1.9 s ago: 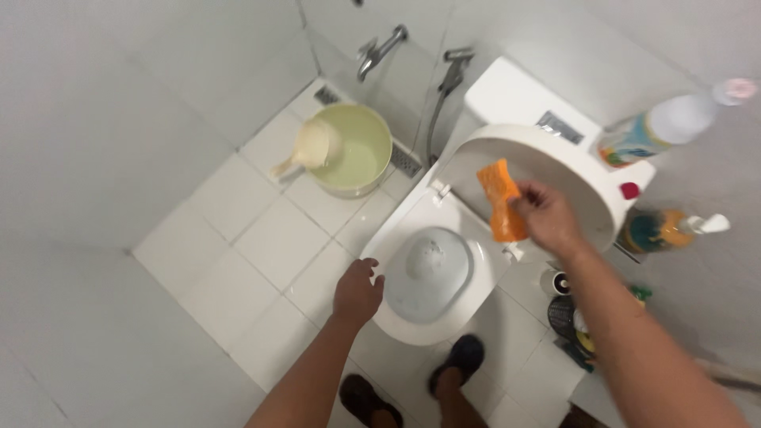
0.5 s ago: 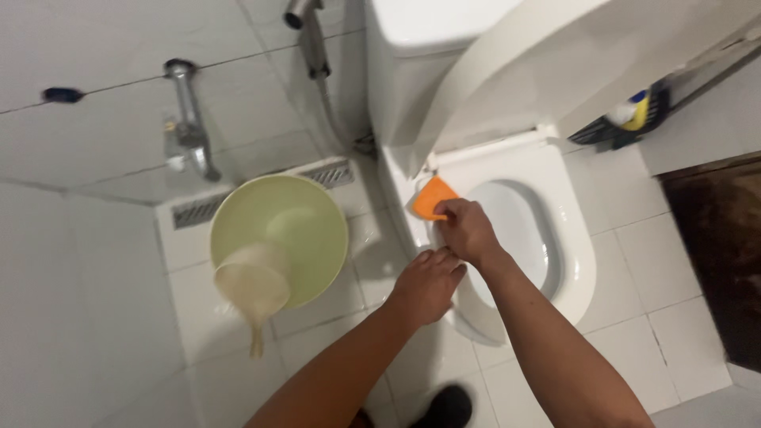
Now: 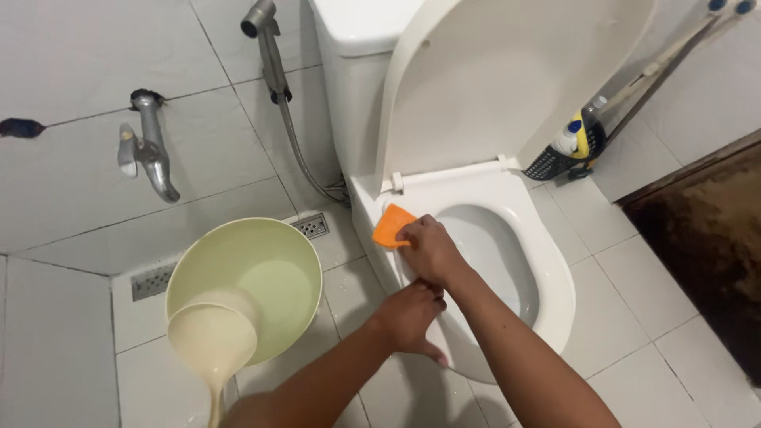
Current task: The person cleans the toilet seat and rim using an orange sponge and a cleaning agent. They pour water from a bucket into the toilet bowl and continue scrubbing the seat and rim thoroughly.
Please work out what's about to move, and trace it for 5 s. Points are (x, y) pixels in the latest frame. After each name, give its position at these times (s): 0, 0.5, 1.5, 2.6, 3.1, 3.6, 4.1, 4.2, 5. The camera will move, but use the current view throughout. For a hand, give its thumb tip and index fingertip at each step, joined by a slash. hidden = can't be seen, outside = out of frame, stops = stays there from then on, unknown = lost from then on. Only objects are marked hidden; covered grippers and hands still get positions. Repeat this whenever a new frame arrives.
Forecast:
orange sponge: (394, 227) (383, 244) (387, 267) (380, 259) (383, 275) (393, 288) (399, 267) (406, 308) (401, 298)
left hand: (439, 365)/(434, 309) (464, 391)/(465, 337) (525, 375)/(511, 350) (454, 363)/(443, 341) (450, 367)/(438, 340) (427, 370)/(427, 353) (394, 238)/(397, 227) (396, 242)/(394, 230) (391, 237)/(403, 230)
right hand: (405, 250)/(402, 241) (395, 267)/(392, 257) (408, 285)/(398, 277) (403, 266)/(394, 265) (403, 286)/(392, 283) (414, 302)/(404, 295) (416, 282)/(406, 275) (422, 323)/(410, 312) (407, 317)/(393, 300)

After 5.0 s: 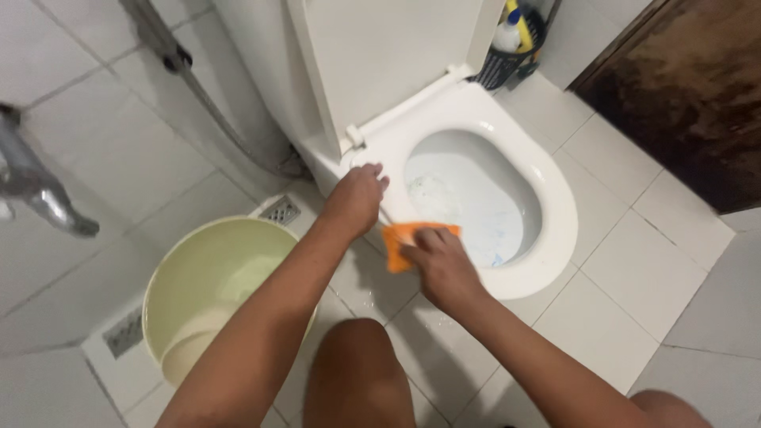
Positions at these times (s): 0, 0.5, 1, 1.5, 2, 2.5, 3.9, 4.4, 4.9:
orange sponge: (411, 244) (461, 277) (545, 223) (517, 240) (534, 222) (525, 245) (518, 248) (458, 252) (378, 191)
left hand: (376, 189)/(386, 178) (399, 207)/(380, 180) (440, 241)/(415, 210) (440, 240)/(416, 210) (442, 240)/(418, 212) (444, 236)/(421, 206) (430, 234)/(411, 208) (388, 226)/(397, 209) (370, 224)/(361, 203)
right hand: (424, 260)/(404, 248) (477, 293)/(459, 284) (554, 241)/(546, 236) (535, 257)/(527, 252) (541, 237)/(540, 242) (526, 273)/(526, 249) (523, 269)/(523, 249) (459, 284)/(460, 251) (387, 216)/(378, 190)

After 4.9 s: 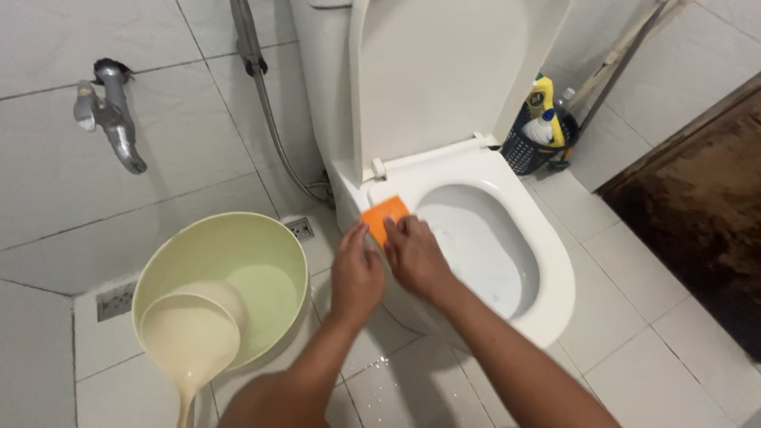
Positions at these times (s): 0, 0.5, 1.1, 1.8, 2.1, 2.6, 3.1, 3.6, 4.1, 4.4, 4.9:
orange sponge: (386, 220) (434, 156) (411, 150) (403, 153) (386, 161) (376, 180) (379, 219) (399, 251) (400, 247) (404, 226) (488, 319)
left hand: (370, 246)/(368, 226) (420, 271)/(397, 235) (422, 269)/(401, 231) (422, 268)/(400, 231) (424, 268)/(402, 230) (421, 267)/(397, 231) (424, 312)/(422, 300) (385, 286)/(382, 293) (354, 244)/(357, 241) (369, 241)/(375, 236) (444, 331)/(441, 312)
right hand: (389, 245)/(387, 219) (426, 174)/(430, 160) (412, 170)/(410, 157) (405, 171)/(399, 159) (393, 182)/(387, 175) (374, 202)/(370, 187) (373, 236)/(376, 213) (385, 275)/(394, 253) (390, 269)/(400, 255) (387, 243)/(400, 226) (493, 332)/(490, 319)

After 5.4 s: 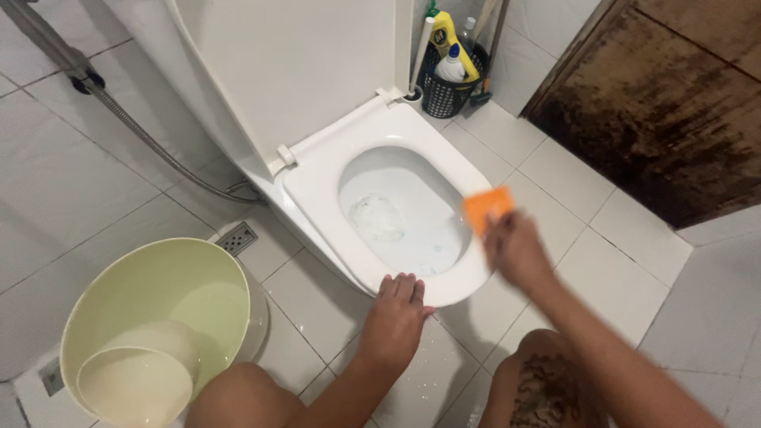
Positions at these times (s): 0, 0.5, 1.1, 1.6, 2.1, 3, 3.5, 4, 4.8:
orange sponge: (487, 209) (474, 197) (464, 203) (425, 149) (406, 129) (417, 133) (408, 126) (407, 132) (392, 115)
left hand: (432, 309)/(417, 282) (425, 310)/(412, 285) (422, 313)/(410, 297) (414, 302)/(407, 291) (417, 303)/(411, 295) (362, 247)/(328, 216) (361, 249)/(330, 218) (353, 250)/(336, 233) (355, 252)/(343, 236)
right hand: (486, 218)/(491, 235) (465, 218)/(469, 197) (458, 228)/(456, 213) (428, 172)/(429, 159) (409, 147)/(402, 125) (414, 154)/(411, 128) (406, 146)/(402, 121) (412, 157)/(401, 132) (410, 124)/(398, 121)

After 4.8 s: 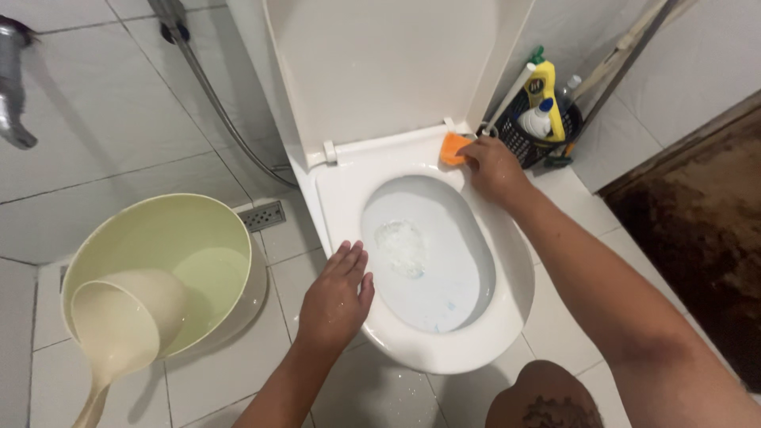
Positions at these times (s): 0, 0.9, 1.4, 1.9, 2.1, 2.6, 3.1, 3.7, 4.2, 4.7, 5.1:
orange sponge: (455, 150) (487, 233) (490, 212) (488, 239) (464, 322) (477, 319) (492, 316) (426, 325) (492, 216) (462, 201) (457, 188)
left hand: (367, 276)/(363, 255) (366, 276)/(361, 254) (372, 268)/(368, 248) (356, 275)/(360, 263) (355, 281)/(359, 268) (358, 291)/(364, 270) (356, 289)/(362, 271) (361, 288)/(367, 271) (363, 285)/(367, 272) (358, 281)/(365, 270) (355, 283)/(362, 272)
right hand: (471, 164)/(460, 158) (506, 247)/(490, 235) (505, 226)/(493, 219) (497, 261)/(484, 247) (473, 351)/(464, 332) (474, 342)/(472, 324) (484, 344)/(485, 333) (426, 357)/(427, 340) (504, 234)/(495, 226) (475, 213)/(456, 208) (466, 198)/(451, 194)

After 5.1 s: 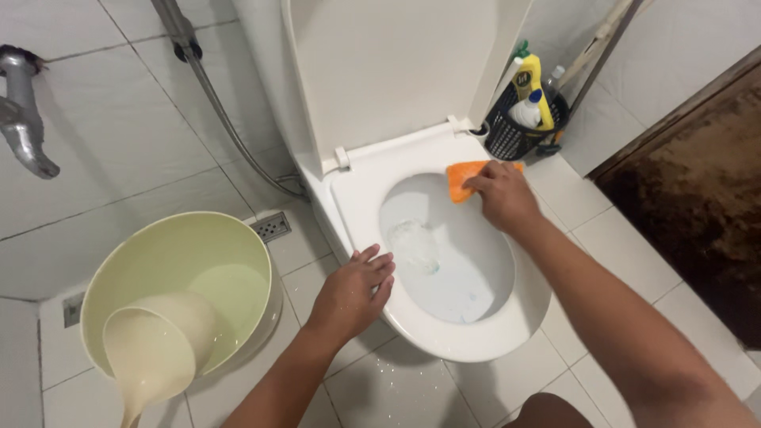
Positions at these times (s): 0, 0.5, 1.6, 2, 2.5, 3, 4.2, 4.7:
orange sponge: (471, 180) (361, 185) (340, 173) (336, 212) (355, 270) (335, 227) (359, 257) (461, 314)
left hand: (387, 279)/(391, 268) (385, 282)/(389, 270) (378, 283)/(381, 275) (375, 290)/(378, 283) (318, 264)/(318, 274) (287, 231)/(297, 243) (345, 243)/(360, 229) (389, 279)/(397, 267)
right hand: (481, 189)/(466, 187) (380, 205)/(365, 194) (352, 189)/(341, 182) (354, 226)/(339, 219) (376, 285)/(358, 280) (354, 236)/(338, 230) (371, 275)/(352, 265) (467, 342)/(458, 314)

